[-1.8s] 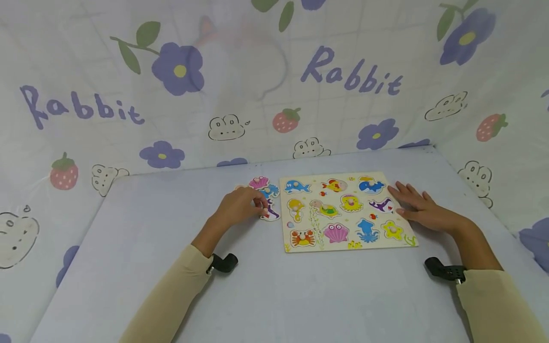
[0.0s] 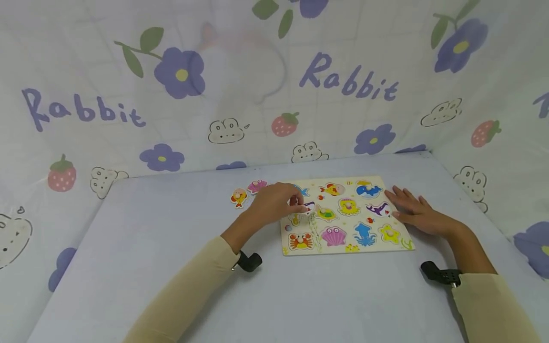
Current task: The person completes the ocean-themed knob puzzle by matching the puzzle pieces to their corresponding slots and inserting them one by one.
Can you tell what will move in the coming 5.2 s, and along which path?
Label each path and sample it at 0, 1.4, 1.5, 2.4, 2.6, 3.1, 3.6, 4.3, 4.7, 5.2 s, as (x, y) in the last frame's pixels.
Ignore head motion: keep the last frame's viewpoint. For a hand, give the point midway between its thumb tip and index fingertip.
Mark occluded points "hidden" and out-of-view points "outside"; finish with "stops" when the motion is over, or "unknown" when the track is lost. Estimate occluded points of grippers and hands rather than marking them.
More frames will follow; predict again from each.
purple shark puzzle piece: (305, 208) (381, 208) (381, 208) (385, 207) (385, 208) (386, 209) (379, 209) stops
left hand: (306, 206) (373, 206) (373, 207) (379, 209) (379, 209) (380, 207) (365, 196) (315, 202) (281, 197) (263, 193)

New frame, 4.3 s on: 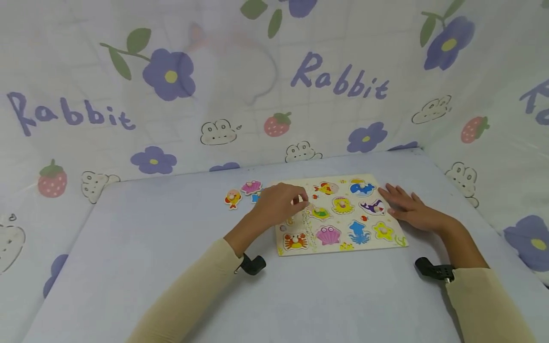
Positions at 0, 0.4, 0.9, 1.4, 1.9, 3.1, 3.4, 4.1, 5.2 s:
orange and yellow fish puzzle piece: (232, 198) (232, 198) (232, 198) (234, 199) (233, 202) (236, 211) (237, 211) (237, 210) (284, 193)
left hand: (309, 201) (275, 198) (257, 194) (243, 194) (243, 199) (244, 205) (243, 207) (244, 207) (285, 191)

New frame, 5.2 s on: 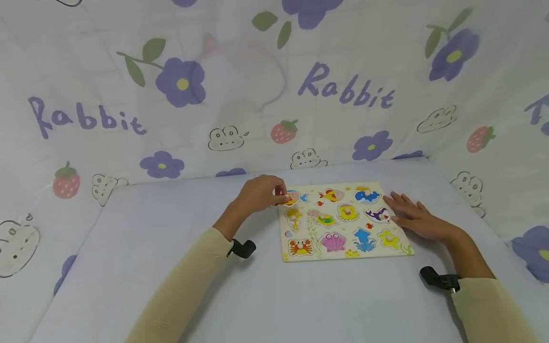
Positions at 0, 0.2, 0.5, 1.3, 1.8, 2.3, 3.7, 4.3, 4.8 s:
orange and yellow fish puzzle piece: (289, 198) (302, 195) (321, 193) (333, 196) stops
left hand: (290, 197) (303, 193) (319, 190) (333, 193) (333, 192) (333, 192) (294, 189) (266, 187) (263, 189)

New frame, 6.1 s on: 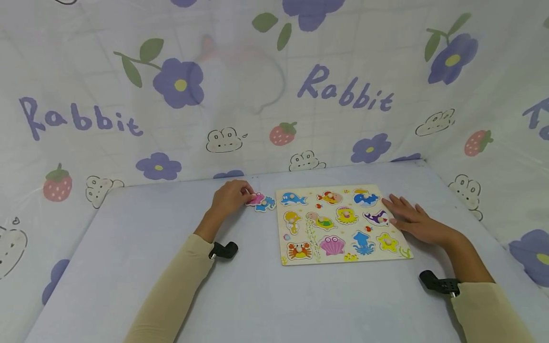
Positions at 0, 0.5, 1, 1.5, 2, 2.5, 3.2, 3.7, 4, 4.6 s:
pink shell puzzle piece: (256, 198) (255, 194) (263, 195) (269, 202) (277, 208) (287, 213) (298, 220) (306, 227) (309, 231) (322, 238)
left hand: (260, 194) (260, 190) (268, 191) (274, 198) (281, 203) (289, 208) (298, 215) (306, 222) (308, 224) (320, 231)

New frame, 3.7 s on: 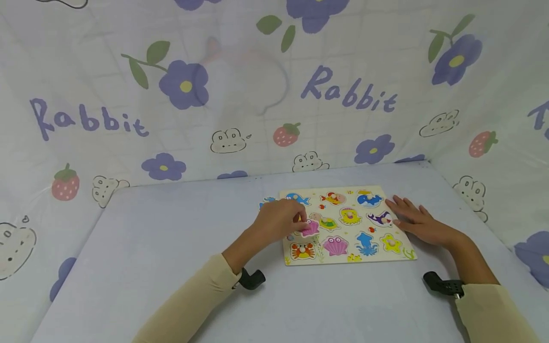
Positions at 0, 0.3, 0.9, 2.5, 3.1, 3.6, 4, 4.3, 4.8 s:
pink shell puzzle piece: (309, 228) (312, 231) (325, 238) (335, 246) stops
left hand: (309, 222) (312, 225) (324, 231) (335, 238) (320, 221) (297, 207) (280, 199) (273, 195) (269, 194)

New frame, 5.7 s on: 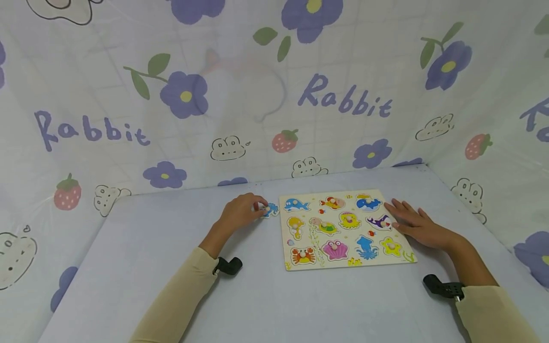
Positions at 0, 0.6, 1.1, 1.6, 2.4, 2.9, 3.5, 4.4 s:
blue dolphin puzzle piece: (269, 209) (269, 209) (270, 210) (270, 210) (269, 210) (265, 220) (267, 220) (261, 220)

